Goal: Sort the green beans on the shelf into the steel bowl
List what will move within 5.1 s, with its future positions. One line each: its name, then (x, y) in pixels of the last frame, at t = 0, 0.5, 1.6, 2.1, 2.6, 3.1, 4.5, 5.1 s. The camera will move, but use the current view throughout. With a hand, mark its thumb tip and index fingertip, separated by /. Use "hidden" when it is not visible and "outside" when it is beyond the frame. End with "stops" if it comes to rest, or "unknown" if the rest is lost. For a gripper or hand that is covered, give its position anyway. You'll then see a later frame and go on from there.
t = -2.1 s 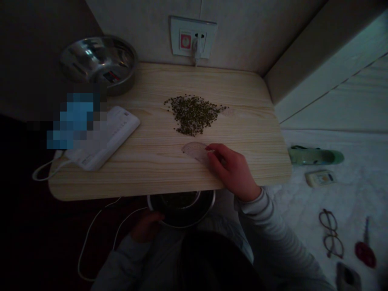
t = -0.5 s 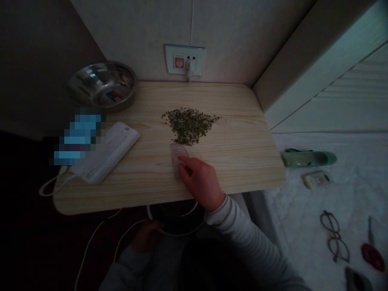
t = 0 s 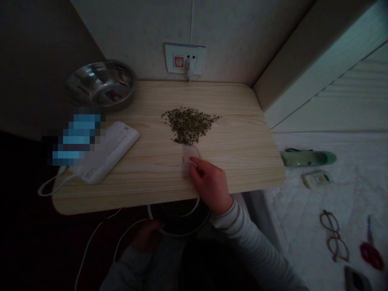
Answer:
clear plastic protractor: (190, 159) (195, 162) (203, 162) (199, 162) (195, 162) (197, 163) (203, 158) (211, 157)
left hand: (166, 223)/(168, 219) (166, 224)/(171, 211) (167, 224)/(170, 218) (167, 224)/(170, 215) (167, 225)/(171, 216) (168, 225)/(169, 218) (167, 224)/(170, 217) (168, 224)/(171, 214)
right hand: (193, 167)/(188, 159) (198, 172)/(194, 163) (209, 171)/(203, 162) (205, 172)/(199, 164) (202, 173)/(195, 165) (203, 174)/(197, 166) (208, 165)/(202, 158) (216, 166)/(211, 160)

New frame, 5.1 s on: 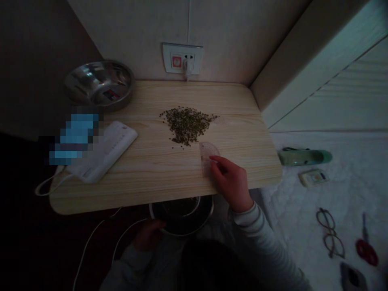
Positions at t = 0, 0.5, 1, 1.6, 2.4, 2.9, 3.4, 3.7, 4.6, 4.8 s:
clear plastic protractor: (209, 156) (217, 144) (230, 136) (225, 128) (227, 136) (226, 136) (229, 139) (232, 140) (234, 153) (238, 155)
steel bowl containing green beans: (181, 213) (181, 213) (182, 213) (184, 212) (186, 212) (187, 212) (187, 212) (189, 211) (191, 210) (195, 211)
left hand: (166, 223)/(170, 213) (166, 223)/(167, 220) unknown
right hand: (214, 165)/(209, 159) (227, 150)/(221, 146) (242, 142)/(240, 130) (241, 129)/(232, 127) (244, 134)/(236, 133) (243, 135)/(234, 133) (245, 137)/(236, 136) (250, 139)/(242, 137) (249, 155)/(243, 149) (250, 160)/(244, 154)

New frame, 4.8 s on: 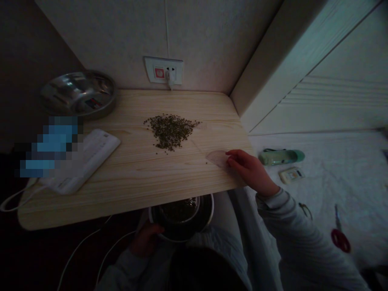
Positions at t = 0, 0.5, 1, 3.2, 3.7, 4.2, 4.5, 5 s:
clear plastic protractor: (219, 158) (199, 177) (196, 154) (217, 145) (211, 151) (204, 150) (182, 145) (170, 143)
steel bowl containing green beans: (181, 216) (177, 216) (178, 217) (155, 233) (162, 227) (169, 222) (166, 219) (163, 216)
left hand: (165, 227)/(170, 209) (163, 229)/(167, 211) (163, 230)/(165, 225) (144, 253)/(140, 256) unknown
right hand: (229, 162)/(225, 156) (212, 181)/(206, 175) (208, 158)/(203, 152) (230, 150)/(224, 144) (222, 155)/(216, 149) (216, 152)/(210, 143) (191, 151)/(186, 139) (180, 149)/(175, 140)

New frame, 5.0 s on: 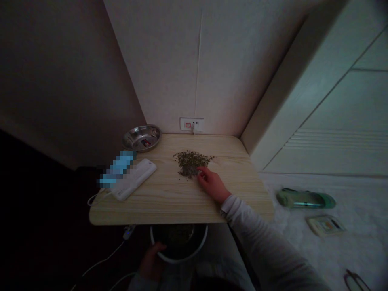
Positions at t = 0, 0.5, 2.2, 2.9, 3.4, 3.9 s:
clear plastic protractor: (192, 171) (191, 173) (188, 179) (187, 177) (186, 180) (184, 184)
right hand: (199, 177)/(196, 170) (199, 179)/(195, 172) (198, 181)/(193, 175) (198, 180)/(193, 173) (197, 182)/(192, 176) (195, 185)/(189, 180)

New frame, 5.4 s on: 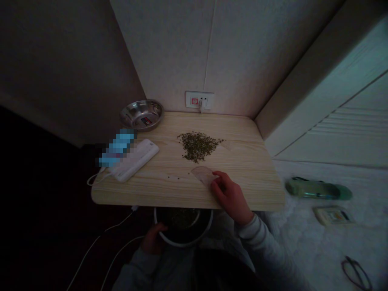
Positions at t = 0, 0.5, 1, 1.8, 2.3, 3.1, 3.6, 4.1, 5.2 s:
clear plastic protractor: (204, 175) (183, 172) (175, 178) (165, 196) (163, 195) (139, 205) (191, 167) (210, 142) (202, 151)
steel bowl containing green beans: (183, 224) (172, 223) (170, 223) (169, 222) (165, 224) (151, 226) (177, 223) (187, 221) (186, 222)
left hand: (169, 227)/(171, 221) (158, 228)/(160, 220) (156, 228)/(156, 222) (156, 228)/(156, 221) (152, 231)/(153, 225) (138, 237)/(140, 229) (162, 226)/(167, 214) (173, 223)/(176, 211) (172, 222)/(174, 215)
right hand: (215, 184)/(212, 174) (193, 180)/(192, 171) (186, 181)/(184, 173) (179, 197)/(173, 187) (177, 198)/(171, 189) (153, 206)/(147, 197) (205, 172)/(201, 164) (219, 150)/(219, 143) (214, 157)/(210, 151)

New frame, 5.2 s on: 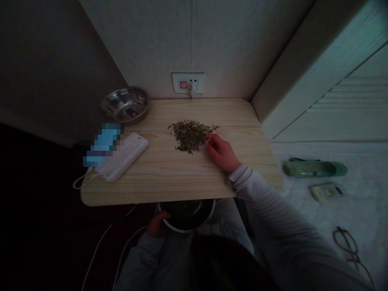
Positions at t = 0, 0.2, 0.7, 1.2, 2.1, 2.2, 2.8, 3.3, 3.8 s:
clear plastic protractor: (195, 141) (194, 141) (192, 144) (191, 147) (191, 152) (190, 152) (188, 158) (187, 164) (186, 177)
right hand: (208, 146)/(203, 140) (207, 147)/(202, 141) (206, 149)/(201, 143) (205, 152)/(199, 146) (205, 153)/(199, 148) (205, 154)/(198, 148) (201, 159)/(195, 154) (200, 165)/(194, 160) (196, 172)/(193, 170)

